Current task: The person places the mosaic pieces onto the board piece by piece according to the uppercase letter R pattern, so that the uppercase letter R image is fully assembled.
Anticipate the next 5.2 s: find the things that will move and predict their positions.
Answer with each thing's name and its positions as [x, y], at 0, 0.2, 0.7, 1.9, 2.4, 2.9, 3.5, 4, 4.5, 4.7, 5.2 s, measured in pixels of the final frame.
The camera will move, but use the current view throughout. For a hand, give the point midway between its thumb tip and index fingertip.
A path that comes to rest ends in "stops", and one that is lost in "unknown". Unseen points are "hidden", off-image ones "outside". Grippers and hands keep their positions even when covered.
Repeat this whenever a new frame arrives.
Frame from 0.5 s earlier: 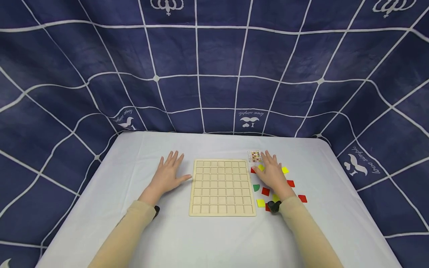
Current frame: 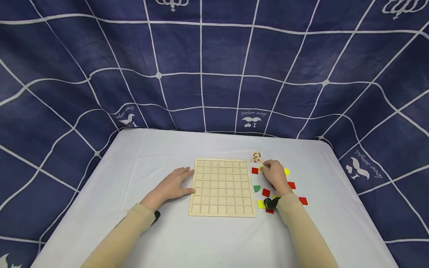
yellow square tile: [261, 168] [261, 167] [260, 166] [215, 170] stops
red square tile: [255, 170] [255, 170] [255, 170] [255, 170] [255, 171] [255, 171] [248, 167] [225, 168] stops
right hand: [262, 167] [261, 168] [259, 168] [213, 170] [242, 163] [251, 173] [246, 168] [223, 169] [219, 170] [219, 170] [242, 161]

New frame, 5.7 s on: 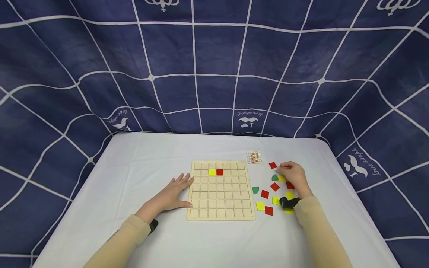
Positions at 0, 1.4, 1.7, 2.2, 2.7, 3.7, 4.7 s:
green quarter-circle tile: [275, 178] [275, 178] [275, 178] [275, 178] [274, 178] [272, 179] [235, 171]
right hand: [279, 169] [233, 169] [224, 171] [225, 171] [257, 166] [270, 182] [232, 170]

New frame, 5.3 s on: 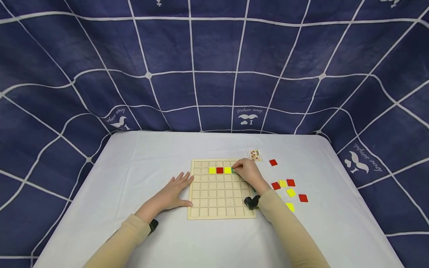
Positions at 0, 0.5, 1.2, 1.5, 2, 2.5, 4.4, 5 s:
red square tile: [276, 186] [276, 186] [276, 186] [276, 184] [263, 176] [238, 176] stops
right hand: [231, 170] [260, 166] [272, 188] [273, 188] [261, 177] [235, 176] [253, 192] [254, 191]

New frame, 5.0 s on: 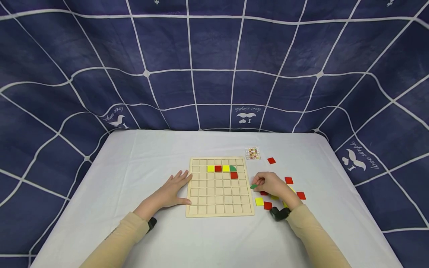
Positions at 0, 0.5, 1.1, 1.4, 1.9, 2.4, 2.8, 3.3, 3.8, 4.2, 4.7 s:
green quarter-circle tile: [253, 186] [242, 179] [234, 182] stops
yellow square tile: [284, 185] [284, 185] [284, 185] [284, 185] [284, 185] [284, 185] [284, 185] [284, 184] [281, 184] [267, 177] [236, 177]
right hand: [252, 189] [240, 181] [233, 183] [232, 183] [249, 173] [279, 172] [284, 180] [282, 188] [281, 189] [266, 180] [234, 178]

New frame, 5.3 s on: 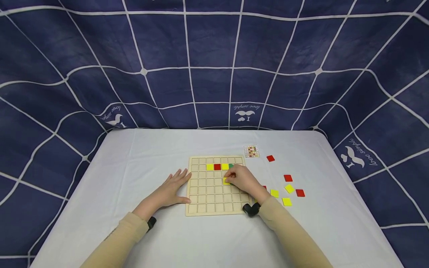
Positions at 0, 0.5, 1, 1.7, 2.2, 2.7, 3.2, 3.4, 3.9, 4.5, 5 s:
red square tile: [288, 178] [288, 178] [288, 178] [288, 178] [288, 178] [289, 177] [271, 171] [255, 172] [222, 180] [219, 181] [218, 181]
right hand: [222, 182] [223, 181] [224, 180] [241, 170] [283, 176] [286, 180] [270, 175] [254, 174] [220, 181] [214, 182] [214, 183]

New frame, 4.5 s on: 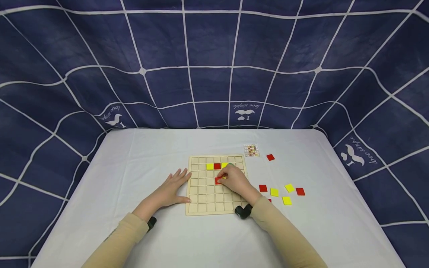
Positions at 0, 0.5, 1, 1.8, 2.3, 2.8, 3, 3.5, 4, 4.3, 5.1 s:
yellow square tile: [275, 192] [275, 192] [274, 192] [274, 191] [272, 190] [245, 180] [229, 177] [210, 180] stops
right hand: [214, 182] [214, 182] [230, 173] [271, 195] [269, 195] [241, 183] [226, 181] [207, 182] [207, 182] [214, 178] [259, 185]

